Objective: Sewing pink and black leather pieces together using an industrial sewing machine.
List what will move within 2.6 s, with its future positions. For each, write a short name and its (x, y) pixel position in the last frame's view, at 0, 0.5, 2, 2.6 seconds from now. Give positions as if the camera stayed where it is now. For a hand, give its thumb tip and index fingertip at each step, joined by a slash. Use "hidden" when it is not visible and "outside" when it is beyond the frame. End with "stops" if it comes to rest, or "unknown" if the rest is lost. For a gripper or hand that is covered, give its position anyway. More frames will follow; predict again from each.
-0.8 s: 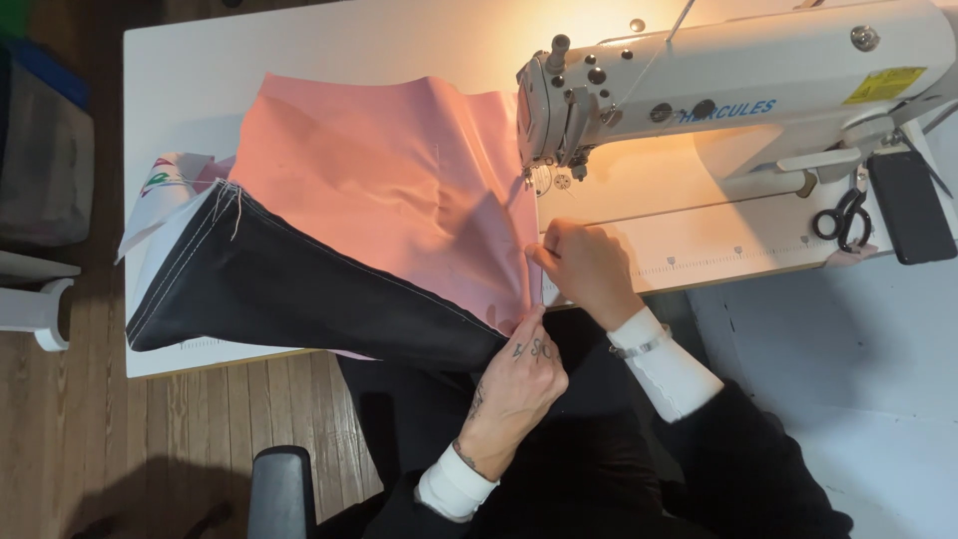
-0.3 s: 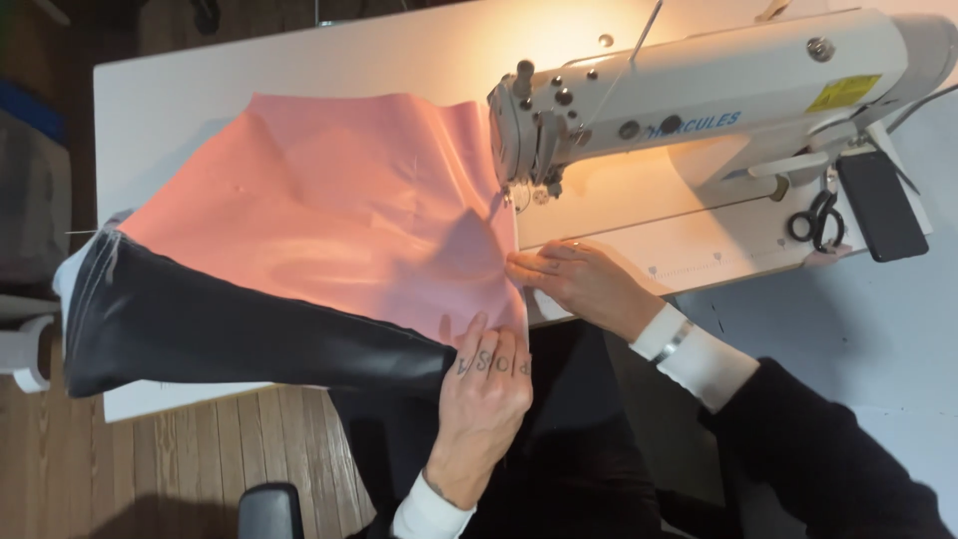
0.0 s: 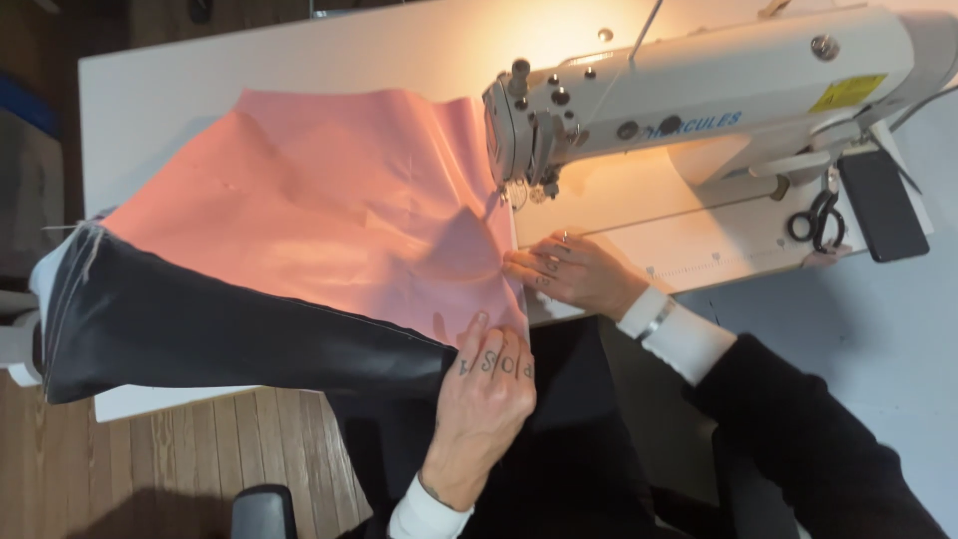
left hand: (515, 369)/(512, 334) (505, 346)/(504, 315) (509, 292)/(488, 276) (524, 289)/(502, 267)
right hand: (535, 275)/(506, 264) (545, 226)/(508, 236) (525, 232)/(516, 238) (525, 231)/(516, 229)

